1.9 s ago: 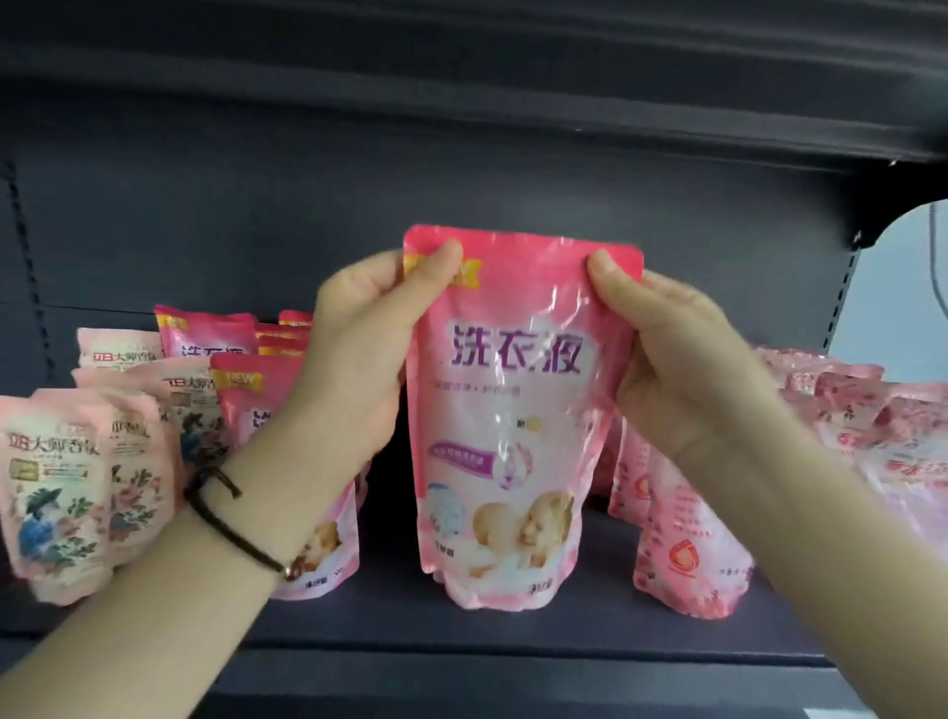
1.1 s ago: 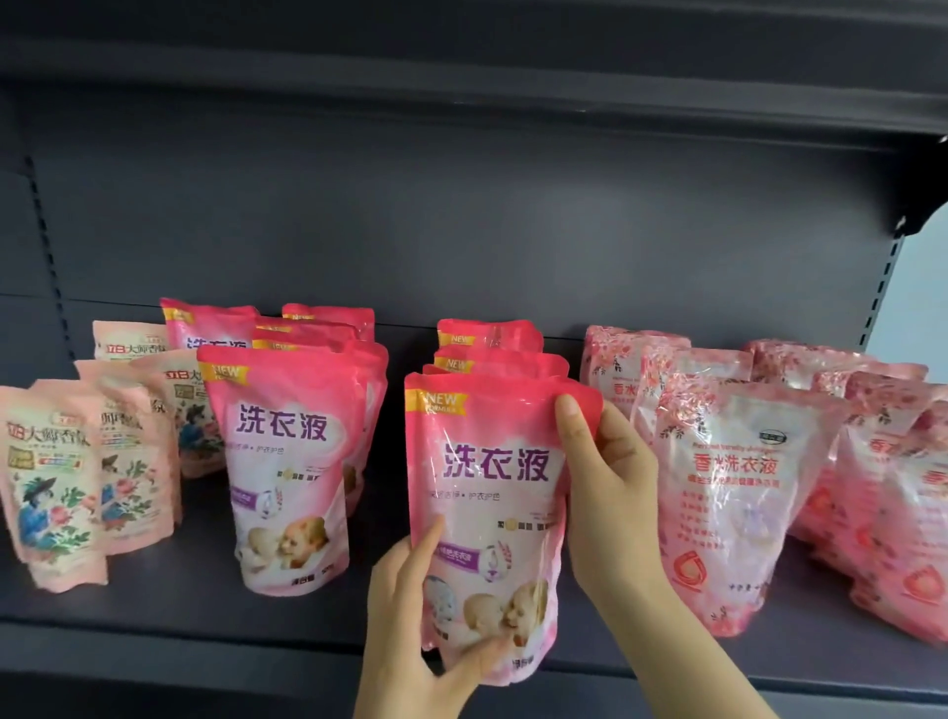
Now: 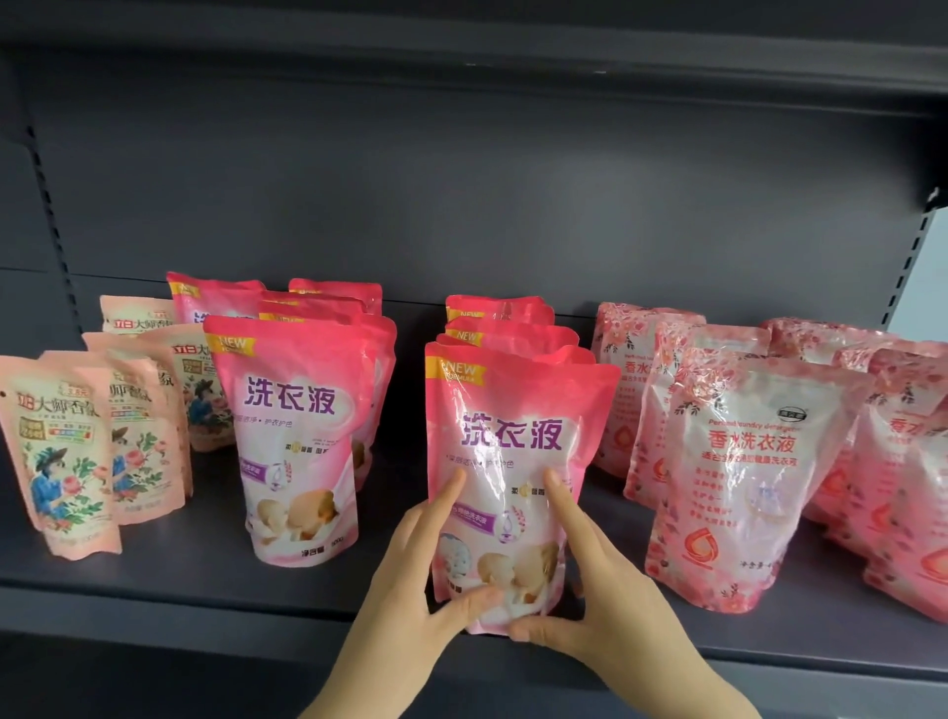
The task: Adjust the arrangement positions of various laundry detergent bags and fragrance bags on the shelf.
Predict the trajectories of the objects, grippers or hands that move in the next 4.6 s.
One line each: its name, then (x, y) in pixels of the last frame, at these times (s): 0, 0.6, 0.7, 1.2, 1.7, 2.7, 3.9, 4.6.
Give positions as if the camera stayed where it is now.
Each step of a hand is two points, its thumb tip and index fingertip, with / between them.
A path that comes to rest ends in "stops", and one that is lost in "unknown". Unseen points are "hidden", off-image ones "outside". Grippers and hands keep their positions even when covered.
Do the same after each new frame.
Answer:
pink laundry detergent pouch: (507, 482) (501, 458) (499, 453) (494, 468) (500, 445) stops
small peach floral fragrance pouch: hidden hidden hidden hidden hidden hidden (513, 291) (486, 263)
left hand: (504, 597)/(465, 477) (503, 557)/(464, 445) (499, 553)/(465, 444) (478, 567)/(451, 455) (473, 370)/(450, 341) (498, 332)/(507, 335) (508, 279)/(495, 279) (470, 200)/(478, 213)
right hand: (503, 648)/(546, 471) (492, 606)/(536, 446) (483, 598)/(531, 448) (509, 564)/(523, 461) (557, 370)/(558, 378) (551, 339)/(553, 343) (532, 278)/(538, 281) (508, 207)/(504, 213)

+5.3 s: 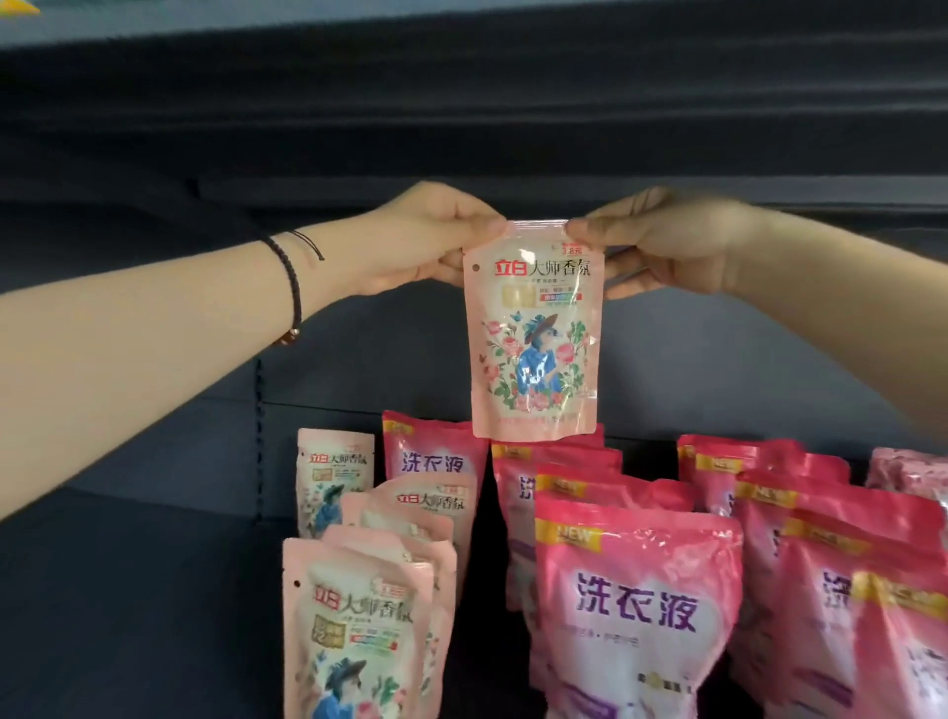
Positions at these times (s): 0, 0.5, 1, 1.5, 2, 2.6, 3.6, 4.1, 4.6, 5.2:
pink laundry detergent pouch: (907, 655) (907, 655) (907, 655) (907, 655) (907, 655) (907, 655) (907, 655) (907, 655) (926, 696) (896, 667)
small peach floral fragrance pouch: (533, 329) (399, 320) (229, 386) (259, 511) (264, 531) (283, 512) stops
left hand: (503, 226)/(518, 239) (376, 216)/(391, 230) (226, 322)/(248, 329) (262, 469)/(271, 460) (269, 476)/(275, 473) (279, 448)/(286, 443) (863, 490)/(799, 487) outside/(929, 650) outside/(892, 660) (902, 701)/(862, 620)
right hand: (566, 230)/(556, 242) (440, 225)/(431, 236) (295, 298)/(293, 312) (311, 446)/(320, 450) (322, 470)/(330, 472) (304, 459)/(348, 462) (818, 452)/(859, 468) outside outside outside

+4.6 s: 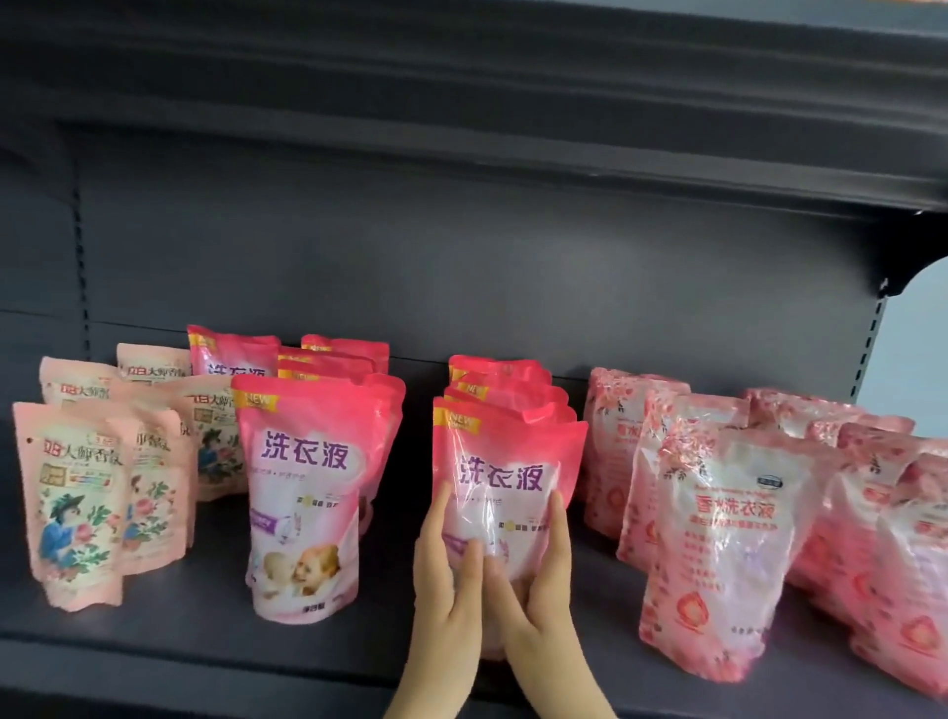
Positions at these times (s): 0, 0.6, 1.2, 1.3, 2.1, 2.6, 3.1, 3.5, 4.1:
pink laundry detergent pouch: (308, 495) (308, 495) (308, 495) (308, 495) (309, 491) (326, 475) (314, 471) (290, 466) (289, 465)
left hand: (481, 542)/(455, 478) (488, 515)/(466, 462) (461, 533)/(448, 498) (433, 551)/(406, 543) (252, 533)/(252, 484) (289, 522)/(279, 469) (281, 513)/(277, 450) (268, 514)/(219, 426) (273, 513)/(222, 426)
right hand: (480, 568)/(542, 495) (479, 573)/(549, 473) (520, 560)/(544, 552) (501, 562)/(531, 563) (278, 550)/(348, 496) (305, 537)/(403, 467) (279, 530)/(343, 454) (264, 528)/(357, 432) (270, 522)/(319, 438)

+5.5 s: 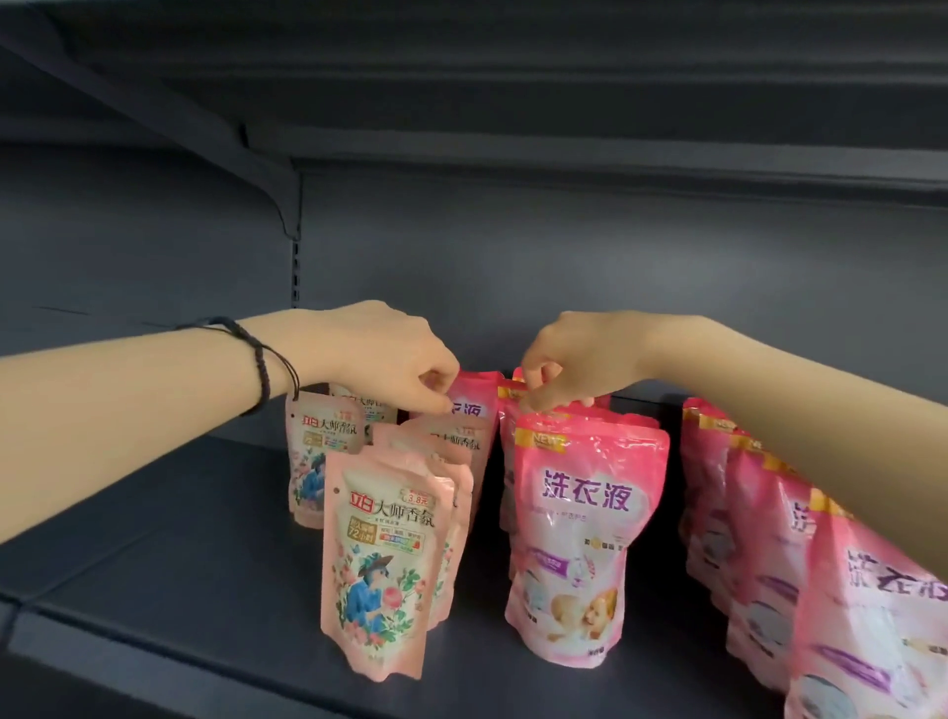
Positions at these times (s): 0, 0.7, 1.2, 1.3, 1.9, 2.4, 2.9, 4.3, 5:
pink laundry detergent pouch: (468, 403) (446, 409) (451, 345) (453, 325) (482, 255) (654, 431) (603, 605) (586, 559) (610, 554)
left hand: (459, 403)/(437, 395) (436, 372)/(421, 367) (429, 265)/(429, 279) (428, 239)/(431, 254) (426, 170)/(440, 203) (574, 291)/(604, 348) (555, 511)/(574, 531) (565, 612)/(539, 518) (554, 433)/(517, 424)
right hand: (518, 408)/(552, 409) (483, 389)/(500, 385) (485, 282)/(480, 286) (489, 258)/(481, 259) (537, 145)/(523, 156) (794, 345)/(710, 373) (683, 542)/(648, 549) (599, 651)/(621, 564) (621, 463)/(644, 464)

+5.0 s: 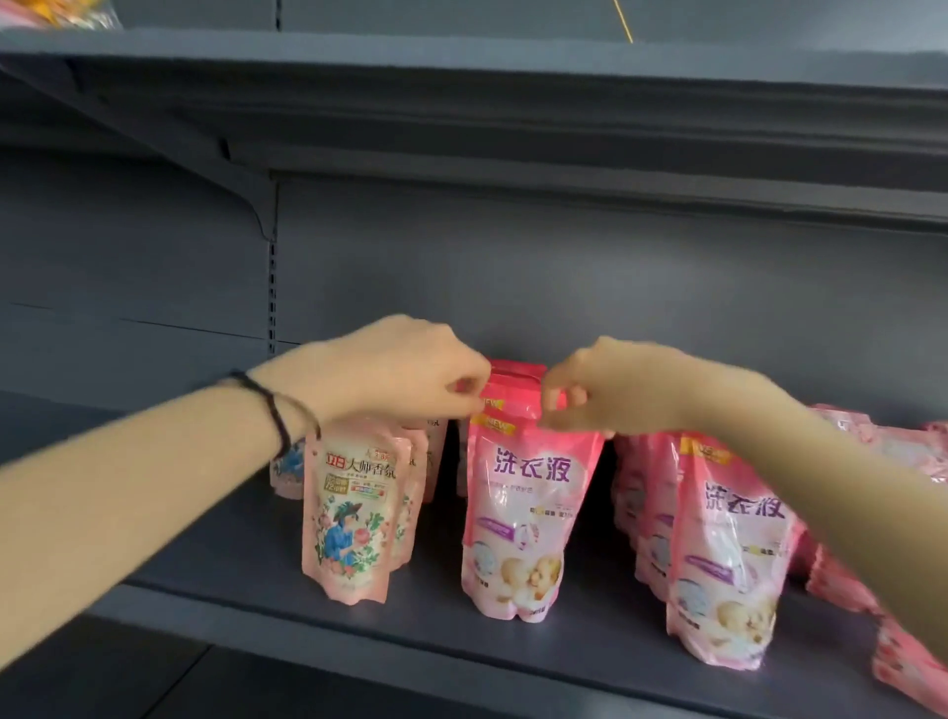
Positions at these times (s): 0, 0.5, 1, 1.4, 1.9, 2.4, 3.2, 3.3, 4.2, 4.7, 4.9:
pink laundry detergent pouch: (479, 394) (479, 394) (480, 386) (489, 383) (524, 389) (527, 387) (516, 380) stops
left hand: (485, 398)/(459, 393) (468, 344)/(453, 343) (483, 374)/(479, 373) (496, 370)/(489, 377) (518, 365)/(508, 373) (523, 369)/(512, 374) (512, 368)/(502, 371) (509, 356)/(496, 362) (505, 371)/(507, 369) (525, 338)/(518, 349) (569, 363)/(564, 368)
right hand: (532, 418)/(553, 421) (515, 345)/(531, 346) (514, 371)/(532, 376) (531, 377)/(538, 380) (560, 364)/(564, 367) (576, 371)/(572, 376) (559, 379)/(560, 378) (550, 371)/(556, 372) (560, 376)/(562, 378) (559, 350)/(570, 362) (592, 368)/(601, 377)

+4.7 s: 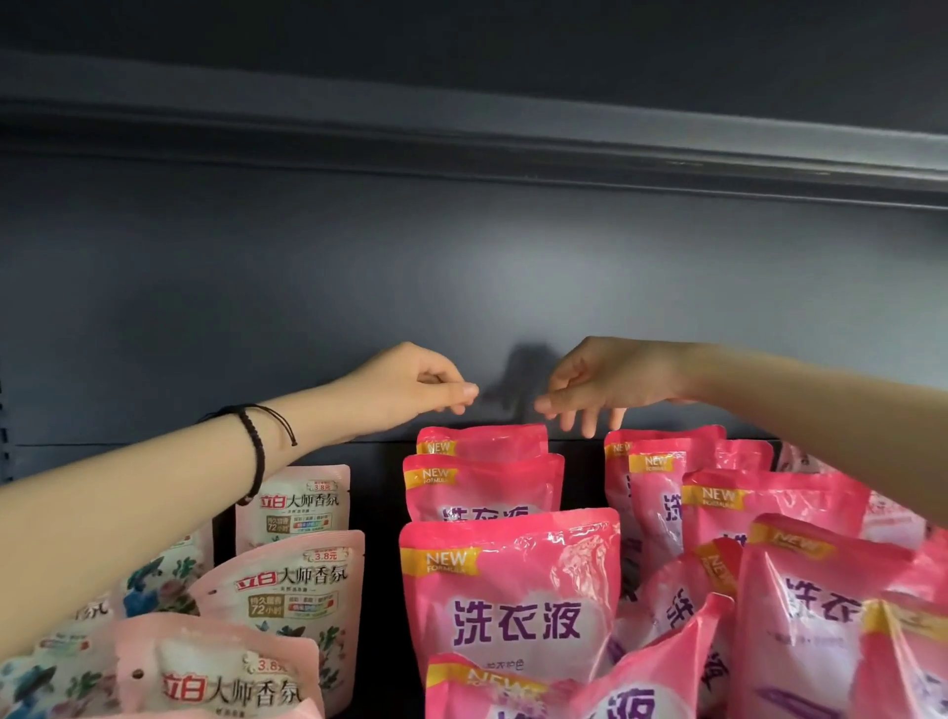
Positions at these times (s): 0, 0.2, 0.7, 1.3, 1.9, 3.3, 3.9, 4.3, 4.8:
pink laundry detergent pouch: (678, 596) (678, 596) (678, 596) (666, 575) (583, 403) outside outside outside outside
left hand: (476, 392)/(466, 409) (567, 435)/(557, 442) (708, 518)/(696, 526) (648, 494)/(606, 491) (540, 291)/(534, 298) outside outside outside outside
right hand: (532, 404)/(550, 420) (598, 433)/(611, 445) (708, 522)/(698, 536) (610, 458)/(621, 464) (652, 330)/(633, 335) outside outside outside outside

